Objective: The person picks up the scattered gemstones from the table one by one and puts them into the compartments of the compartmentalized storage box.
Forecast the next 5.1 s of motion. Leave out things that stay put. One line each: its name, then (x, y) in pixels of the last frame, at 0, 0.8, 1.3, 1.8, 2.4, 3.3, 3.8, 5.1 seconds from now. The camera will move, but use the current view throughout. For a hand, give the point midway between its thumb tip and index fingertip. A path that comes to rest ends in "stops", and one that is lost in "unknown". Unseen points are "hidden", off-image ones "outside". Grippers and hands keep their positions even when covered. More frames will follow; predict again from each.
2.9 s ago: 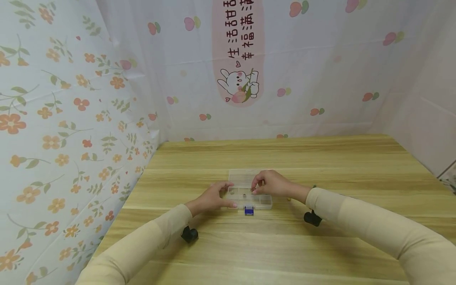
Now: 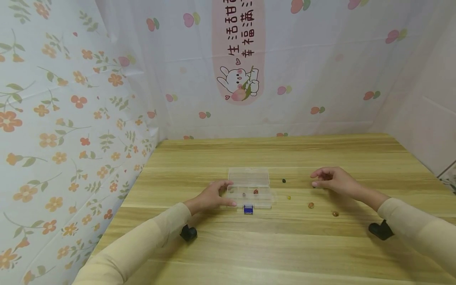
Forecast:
green gemstone: (313, 186) (313, 186) (314, 186) (314, 186) (314, 186) (312, 183) (304, 178) (278, 179)
right hand: (315, 182) (316, 186) (316, 188) (315, 187) (315, 188) (314, 185) (306, 180) (281, 182)

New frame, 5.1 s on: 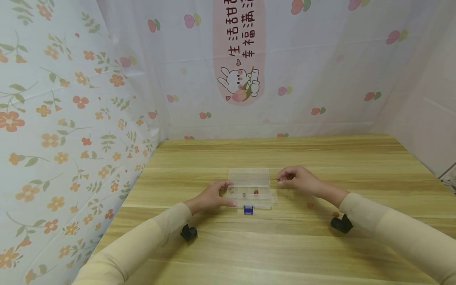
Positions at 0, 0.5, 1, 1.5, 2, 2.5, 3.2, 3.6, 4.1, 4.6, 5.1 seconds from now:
green gemstone: (279, 180) (271, 183) (266, 186) (265, 188) (265, 189) stops
right hand: (281, 183) (273, 186) (268, 189) (266, 191) (267, 192) (267, 191) (273, 186) (281, 182) (297, 179) (312, 186) (324, 192)

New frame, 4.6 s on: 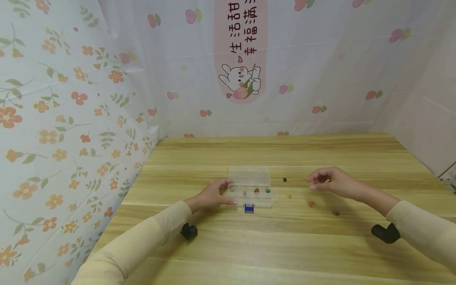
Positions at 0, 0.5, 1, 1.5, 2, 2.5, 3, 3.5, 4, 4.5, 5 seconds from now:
amber-brown gemstone: (336, 212) (336, 212) (336, 212) (336, 212) (336, 212) (336, 213) (335, 213) (335, 213) (333, 207) (320, 198) (302, 192)
right hand: (313, 185) (325, 191) (336, 199) (339, 210) (339, 215) (338, 215) (338, 216) (339, 215) (336, 210) (323, 201) (303, 195)

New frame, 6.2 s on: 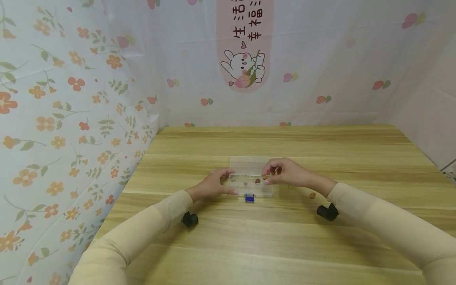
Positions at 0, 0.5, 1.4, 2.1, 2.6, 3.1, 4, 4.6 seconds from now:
amber-brown gemstone: (264, 177) (251, 177) (237, 178) (234, 181) (234, 182) (234, 184) (235, 188) (235, 188)
right hand: (266, 180) (253, 180) (239, 182) (236, 184) (235, 186) (235, 187) (249, 175) (265, 173)

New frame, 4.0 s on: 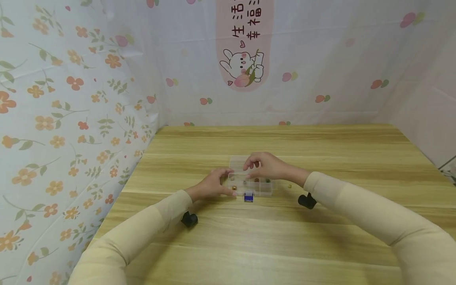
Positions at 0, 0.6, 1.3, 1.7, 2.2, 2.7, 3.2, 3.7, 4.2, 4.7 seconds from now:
right hand: (248, 175) (264, 172) (286, 170) (300, 173) (311, 181) (315, 191) (315, 195) stops

